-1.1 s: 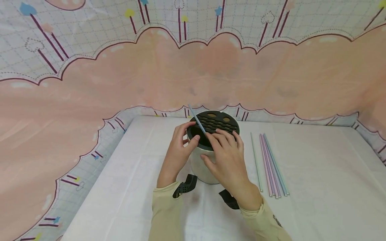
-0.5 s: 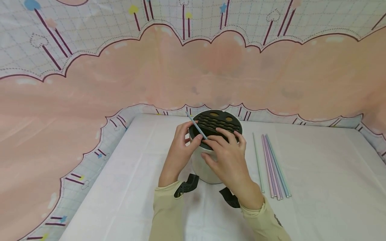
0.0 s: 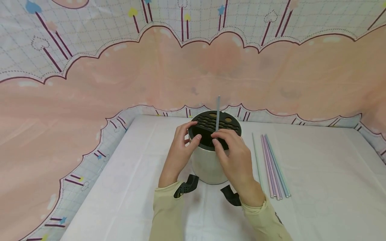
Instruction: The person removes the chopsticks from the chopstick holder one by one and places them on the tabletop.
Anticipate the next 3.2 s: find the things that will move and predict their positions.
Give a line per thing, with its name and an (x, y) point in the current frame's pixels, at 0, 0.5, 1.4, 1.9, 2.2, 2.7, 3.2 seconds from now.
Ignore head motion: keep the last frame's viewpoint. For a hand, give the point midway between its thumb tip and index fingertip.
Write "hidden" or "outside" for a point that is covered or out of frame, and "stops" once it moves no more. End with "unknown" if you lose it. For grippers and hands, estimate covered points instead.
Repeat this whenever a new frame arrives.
light blue chopstick: (217, 125) (243, 124) (300, 113) (293, 115) (272, 132) (259, 152) (255, 155)
right hand: (209, 139) (228, 133) (291, 118) (287, 115) (271, 120) (255, 136) (249, 148)

